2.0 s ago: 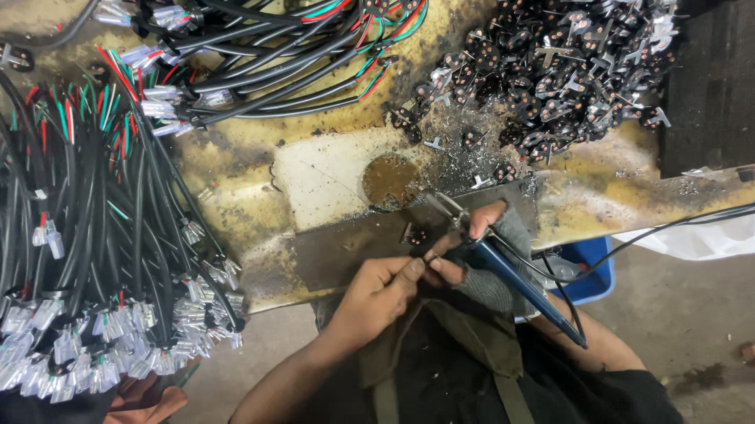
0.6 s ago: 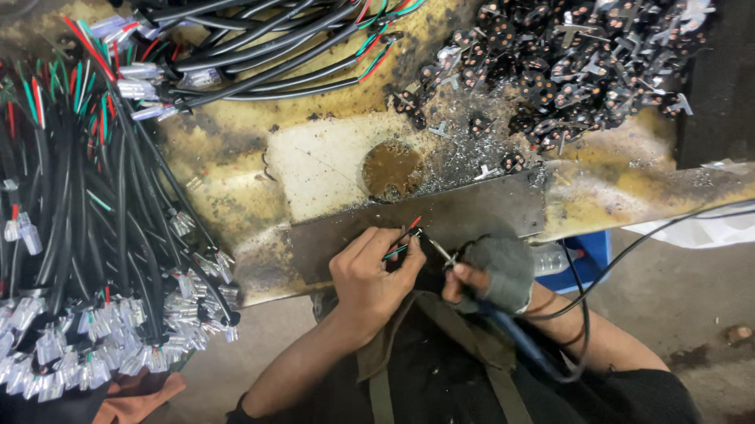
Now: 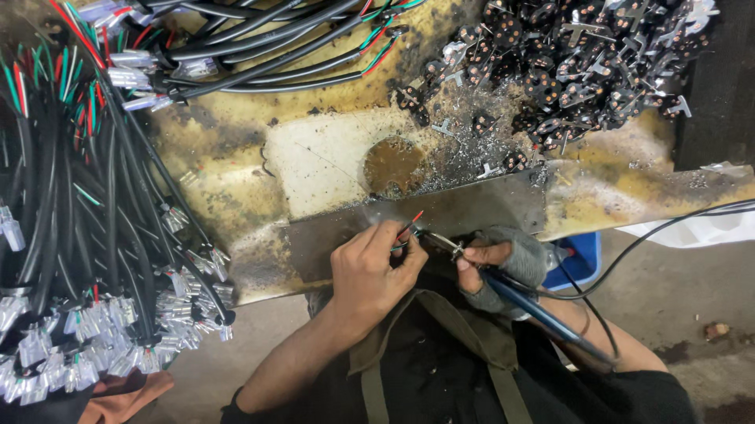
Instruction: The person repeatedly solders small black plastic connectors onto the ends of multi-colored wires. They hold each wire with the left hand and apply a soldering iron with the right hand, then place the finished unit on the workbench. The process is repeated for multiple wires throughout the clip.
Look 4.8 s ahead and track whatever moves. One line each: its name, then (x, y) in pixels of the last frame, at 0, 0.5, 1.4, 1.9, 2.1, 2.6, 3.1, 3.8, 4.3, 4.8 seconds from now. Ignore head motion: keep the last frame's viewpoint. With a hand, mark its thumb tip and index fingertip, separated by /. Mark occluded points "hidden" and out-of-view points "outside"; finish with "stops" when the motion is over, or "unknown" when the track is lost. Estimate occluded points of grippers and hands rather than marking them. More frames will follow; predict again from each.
blue-handled soldering iron: (514, 298) (513, 303) (472, 259) (469, 266) (475, 274) (474, 267) (493, 262) (498, 273) (460, 277) (475, 272)
black cable with colored wires: (395, 250) (396, 251) (397, 251) (397, 255) (379, 256) (387, 254) (391, 267) (358, 224) (386, 273) hidden
small black connector with metal tab: (414, 232) (416, 233) hidden hidden hidden hidden hidden (395, 226) hidden hidden
left hand: (413, 239)/(402, 235) (414, 238)/(404, 236) (415, 245)/(403, 235) (417, 243)/(407, 232) (412, 250)/(407, 234) (412, 237)/(404, 232) (420, 242)/(420, 233) (385, 203)/(375, 214) (414, 244)/(413, 237) (407, 246)/(405, 240)
right hand: (458, 248)/(466, 258) (467, 262)/(466, 274) (424, 234)/(451, 219) (421, 253)/(440, 235) (442, 257)/(450, 239) (432, 236)/(460, 216) (434, 232)/(469, 211) (435, 249)/(474, 225) (427, 267)/(440, 239) (452, 234)/(446, 254)

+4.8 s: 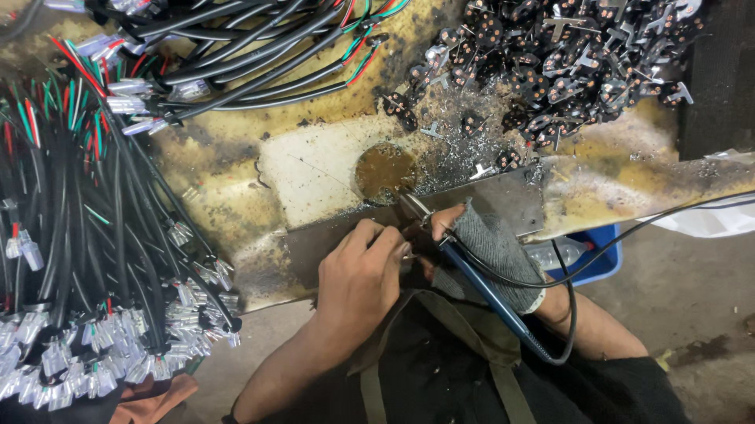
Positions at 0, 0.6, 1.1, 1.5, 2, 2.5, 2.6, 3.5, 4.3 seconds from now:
blue-handled soldering iron: (472, 273) (485, 282) (507, 301) (494, 311) (506, 308) (517, 303) (494, 311) (476, 292) (497, 273)
right hand: (446, 235)/(444, 256) (430, 263)/(449, 229) (453, 263)/(466, 262) (460, 276)/(464, 289) (472, 266)/(472, 279) (459, 269)/(465, 278) (457, 278)/(465, 288) (448, 273)/(463, 258) (467, 237)/(468, 232)

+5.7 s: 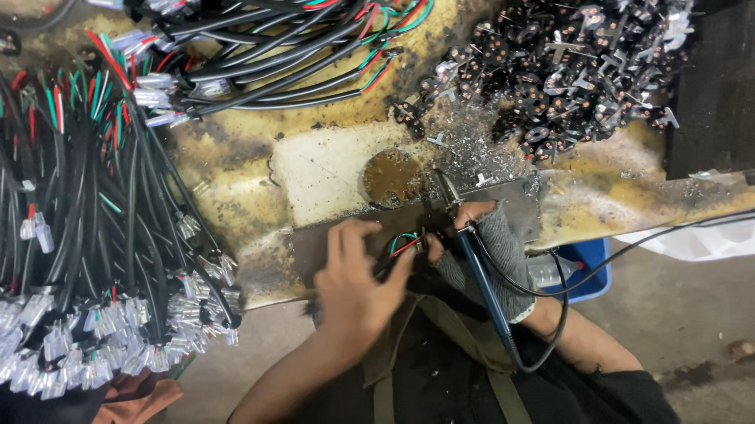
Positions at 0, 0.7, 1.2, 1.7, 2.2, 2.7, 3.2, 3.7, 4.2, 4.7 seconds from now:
blue-handled soldering iron: (479, 271) (479, 266) (513, 256) (498, 263) (493, 263) (477, 270) (518, 295) (501, 314) (496, 314) (507, 316)
black cable with colored wires: (383, 264) (267, 68) stops
small black connector with metal tab: (421, 240) (411, 142) (400, 42) stops
black cable with colored wires: hidden (177, 177) (425, 258) (380, 260) (378, 270) (362, 230) (387, 265) (395, 261) stops
left hand: (411, 247)/(384, 229) (187, 213)/(171, 215) (414, 282)/(405, 281) (409, 243)/(404, 232) (411, 252)/(405, 245) (382, 208)/(369, 209) (417, 245)/(407, 241) stops
right hand: (435, 237)/(461, 219) (421, 240)/(447, 234) (446, 236)/(480, 213) (435, 238)/(469, 217) (432, 237)/(459, 224) (449, 241)/(450, 231) (466, 258)/(480, 247) (475, 257)/(479, 253) (469, 277)/(469, 279) (467, 277)/(471, 291)

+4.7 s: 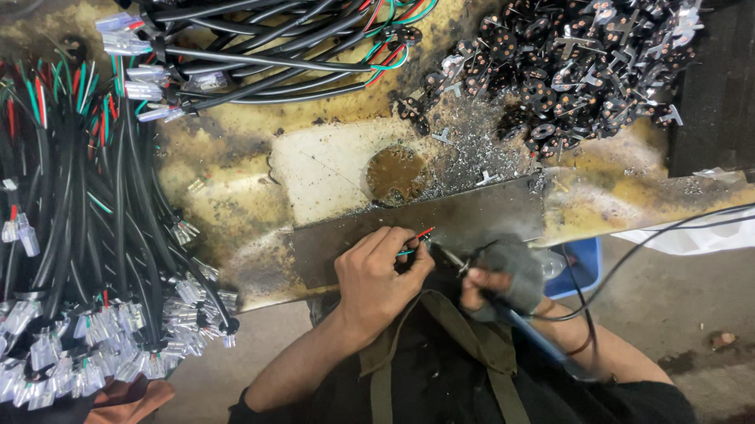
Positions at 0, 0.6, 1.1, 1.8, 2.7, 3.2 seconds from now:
blue-handled soldering iron: (507, 313) (523, 308) (500, 279) (493, 283) (497, 274) (463, 280)
black cable with colored wires: (399, 258) (400, 257) (401, 256) (385, 262) (362, 238) (376, 270)
small black connector with metal tab: (423, 239) (424, 238) (424, 238) hidden (403, 224) (419, 243)
left hand: (422, 245)/(411, 243) (424, 244)/(413, 242) (422, 247)/(412, 240) (421, 252)/(412, 240) (382, 212)/(375, 225) (397, 243)/(393, 249)
right hand: (467, 274)/(471, 288) (464, 276)/(477, 260) (449, 250)/(463, 241) (448, 261)/(445, 260) (428, 242)/(456, 231) (422, 264)/(447, 243)

